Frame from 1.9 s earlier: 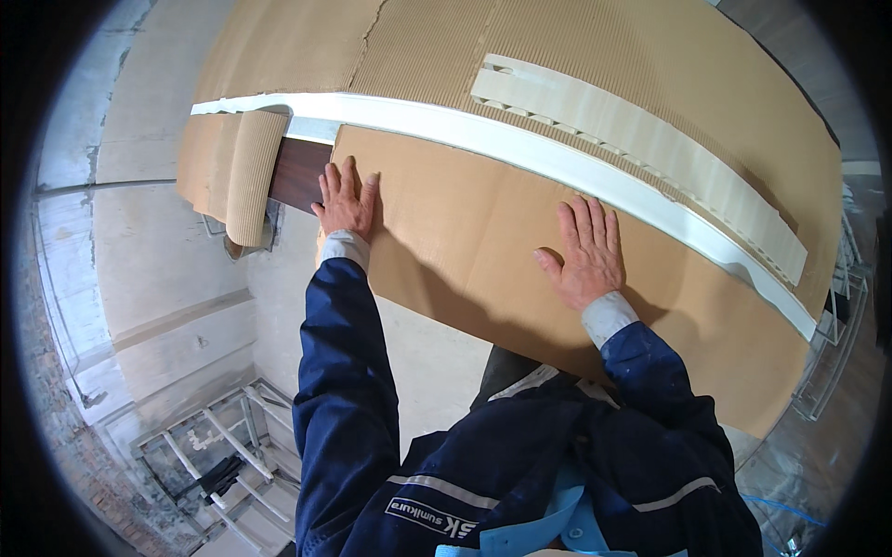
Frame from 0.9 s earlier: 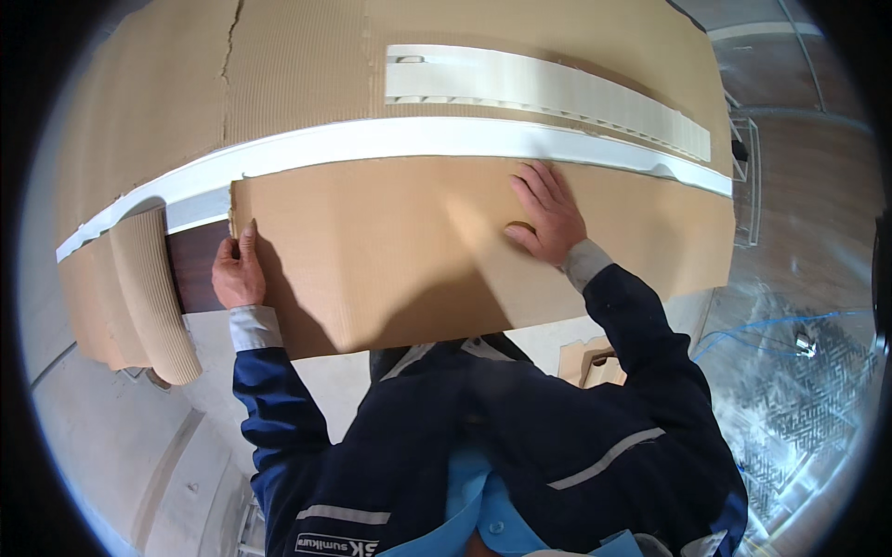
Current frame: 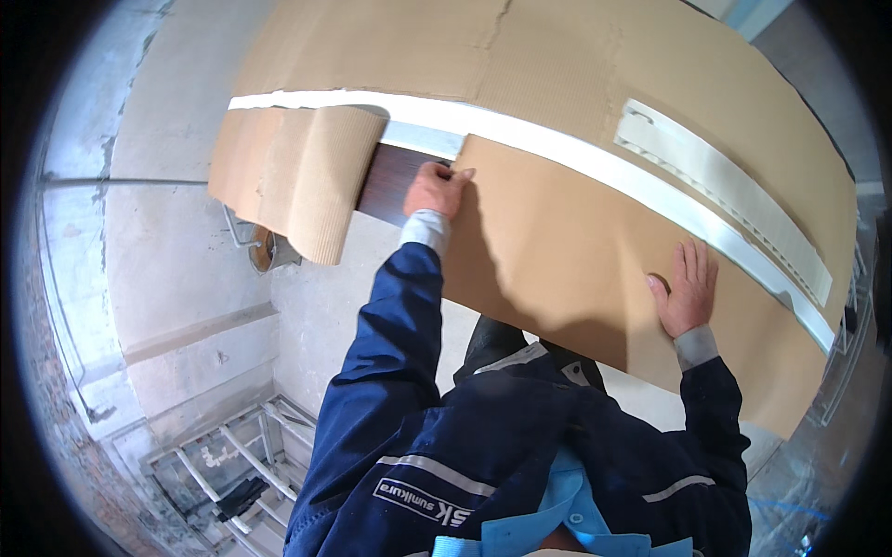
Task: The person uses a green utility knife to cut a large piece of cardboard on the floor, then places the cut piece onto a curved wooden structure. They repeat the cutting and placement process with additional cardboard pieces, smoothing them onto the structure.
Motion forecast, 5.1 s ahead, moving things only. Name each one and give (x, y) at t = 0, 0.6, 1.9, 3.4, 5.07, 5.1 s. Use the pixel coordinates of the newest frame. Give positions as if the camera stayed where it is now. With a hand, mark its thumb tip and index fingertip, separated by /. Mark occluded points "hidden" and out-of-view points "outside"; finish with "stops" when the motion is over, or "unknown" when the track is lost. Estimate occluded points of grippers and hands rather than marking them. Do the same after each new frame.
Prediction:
corrugated cardboard sheet: (634, 285) (635, 272) (681, 298) stops
long curled corrugated cardboard sheet: (290, 174) (290, 174) (306, 165) (281, 176) (374, 187) (376, 187)
left hand: (469, 171)/(443, 176) (479, 184)/(466, 184) (286, 202)/(285, 220) (237, 264)/(234, 230) (503, 234)/(489, 169) (501, 235)/(488, 171)
right hand: (659, 283)/(683, 249) (508, 222)/(529, 182) (501, 218)/(530, 179) (476, 224)/(518, 178) (561, 246)/(557, 213) (561, 248)/(556, 215)

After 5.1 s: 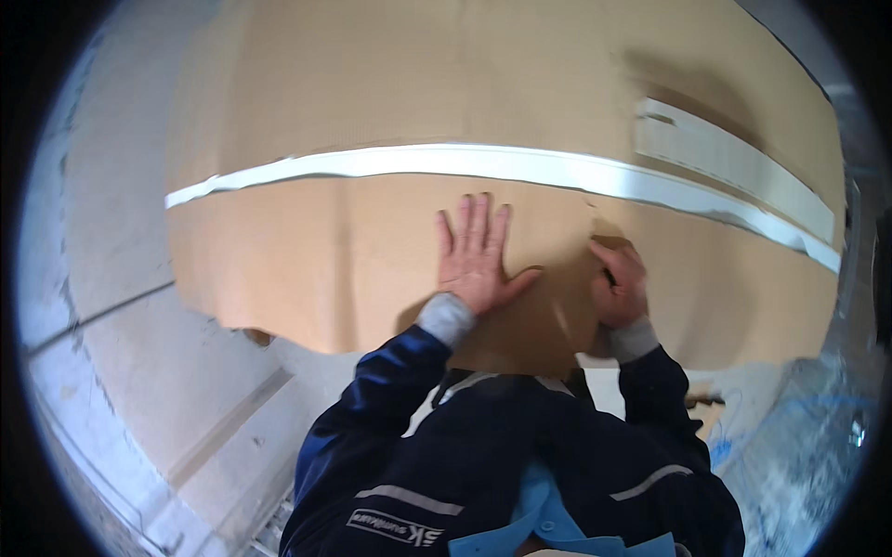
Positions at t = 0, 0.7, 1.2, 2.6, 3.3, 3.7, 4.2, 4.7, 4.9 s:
long curled corrugated cardboard sheet: (376, 262) (395, 256) (406, 261) (305, 261) (298, 257) (293, 259) (289, 261) (306, 262) (306, 268)
left hand: (535, 274)/(501, 205) (527, 276)/(494, 208) (524, 275)/(491, 207) (243, 218)/(215, 205) (221, 196)/(197, 213) (222, 199)/(198, 214) (202, 199)/(188, 203) (196, 286)/(188, 315) (208, 308)/(219, 307)
right hand: (605, 276)/(595, 244) (600, 275)/(591, 245) (588, 273)/(591, 237) (526, 253)/(540, 198) (515, 254)/(546, 202) (513, 254)/(549, 202) (513, 254)/(549, 200) (514, 246)/(546, 195) (512, 247)/(541, 193)

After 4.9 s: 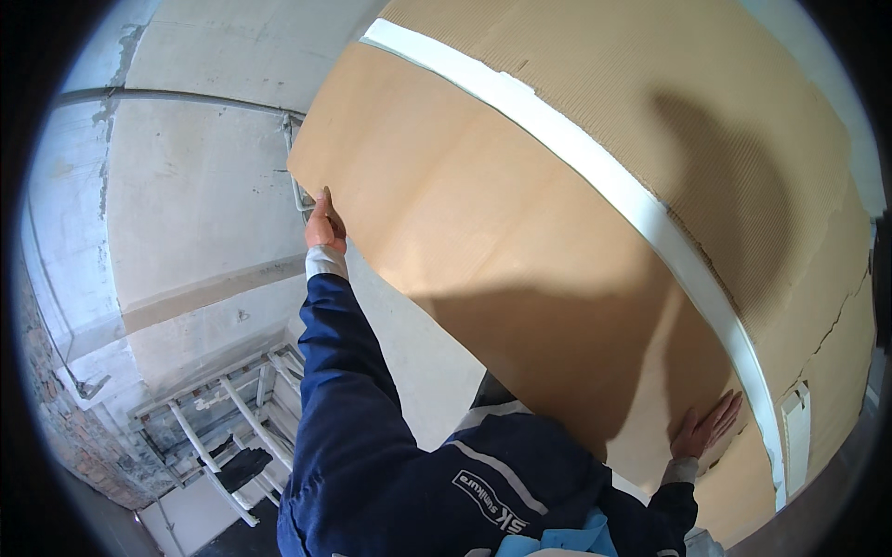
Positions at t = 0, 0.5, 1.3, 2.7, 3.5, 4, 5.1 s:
long curled corrugated cardboard sheet: (516, 272) (525, 270) (561, 242) (560, 279) (568, 279) (550, 289) (550, 289)
left hand: (318, 192)/(326, 194) (312, 184)/(320, 193) (624, 298)/(617, 226) (396, 64)/(362, 45) (622, 311)/(635, 244) (635, 324)/(637, 247) (642, 133)/(597, 66)
right hand: (694, 409)/(734, 393) (693, 408)/(731, 394) (706, 397)/(740, 385) (682, 398)/(725, 386) (684, 395)/(728, 393) (690, 391)/(731, 381) (691, 409)/(731, 395)

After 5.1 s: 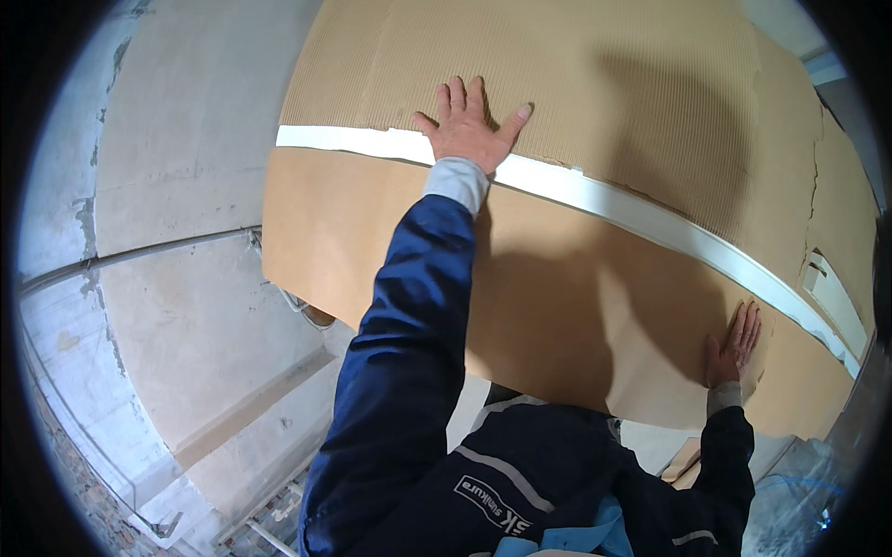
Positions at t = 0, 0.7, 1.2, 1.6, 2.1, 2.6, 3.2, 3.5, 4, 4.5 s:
left hand: (531, 116)/(467, 78) (453, 97)/(382, 86) (526, 132)/(471, 67) (632, 206)/(653, 132) (632, 190)/(647, 137) (687, 217)/(702, 192) (678, 210)/(692, 202) (681, 210)/(694, 204) (701, 232)/(721, 220) (684, 328)/(713, 291)

